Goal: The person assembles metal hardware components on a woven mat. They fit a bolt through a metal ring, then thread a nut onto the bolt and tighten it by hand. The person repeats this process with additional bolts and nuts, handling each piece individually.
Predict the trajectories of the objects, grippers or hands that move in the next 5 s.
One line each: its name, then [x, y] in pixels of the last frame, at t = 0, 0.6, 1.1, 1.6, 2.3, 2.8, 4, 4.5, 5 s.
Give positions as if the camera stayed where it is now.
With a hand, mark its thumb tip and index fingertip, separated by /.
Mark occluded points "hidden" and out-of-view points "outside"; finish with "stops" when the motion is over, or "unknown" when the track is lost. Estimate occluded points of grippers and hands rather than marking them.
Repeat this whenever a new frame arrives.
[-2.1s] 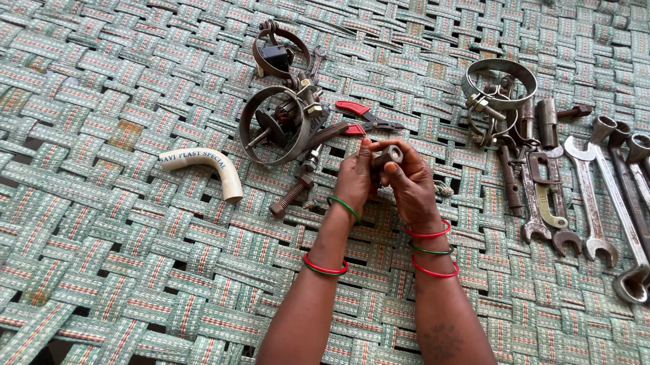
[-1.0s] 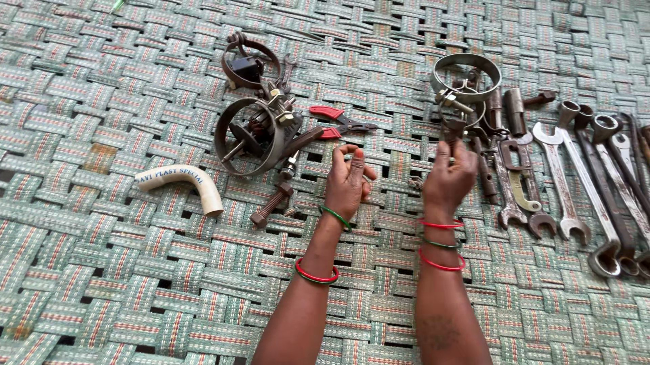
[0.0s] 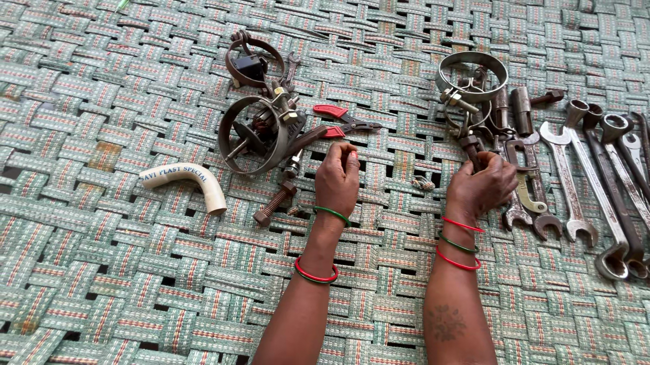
rusty hex bolt: [274, 204] [274, 204] [274, 204] [280, 197] [346, 166] [353, 172] [354, 167] [351, 170] [366, 178]
rusty hex nut: [288, 189] [288, 189] [288, 189] [291, 187] [358, 164] [371, 162] [373, 167] [368, 171] [372, 173]
left hand: [354, 152]/[354, 151] [325, 154]/[315, 134] [339, 161]/[345, 142] [299, 200]/[282, 182] [358, 168]/[355, 157] [359, 177]/[348, 156] [354, 156]/[342, 161] [335, 148]/[338, 158] [365, 161]/[350, 179]
right hand: [469, 166]/[480, 160] [387, 148]/[387, 146] [358, 175]/[357, 168] [357, 176]/[358, 173] [370, 163]/[359, 157] [377, 162]/[369, 155] [382, 158]/[365, 162] [370, 165]/[360, 162] [393, 156]/[377, 182]

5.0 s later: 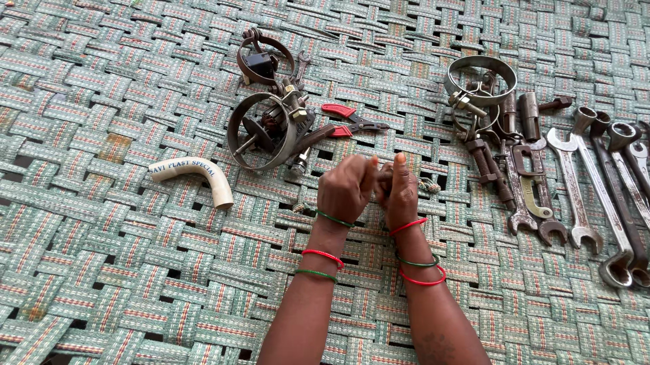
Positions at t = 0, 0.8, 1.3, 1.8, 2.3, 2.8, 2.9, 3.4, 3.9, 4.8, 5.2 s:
rusty hex bolt: [376, 175] [367, 177] [354, 163] stops
rusty hex nut: [381, 171] [389, 175] [373, 161] [373, 161] [372, 162] [372, 162] [373, 162] [373, 164] [374, 162] [379, 161] [379, 158]
left hand: [376, 158]/[360, 175] [355, 155]/[364, 176] [332, 142]/[344, 159] [336, 140]/[339, 157] [335, 139]/[340, 156] [334, 139]/[338, 157] [336, 139]/[338, 157] [334, 139]/[338, 158] [335, 139]/[338, 157] [331, 140]/[341, 152] [333, 141]/[343, 155]
right hand: [403, 155]/[386, 180] [384, 170]/[389, 177] [373, 176]/[375, 152] [377, 166]/[375, 150] [376, 166]/[374, 150] [383, 166]/[382, 146] [383, 156]/[370, 149] [378, 166]/[373, 152] [382, 173]/[382, 147] [386, 168]/[384, 146] [384, 163]/[385, 147]

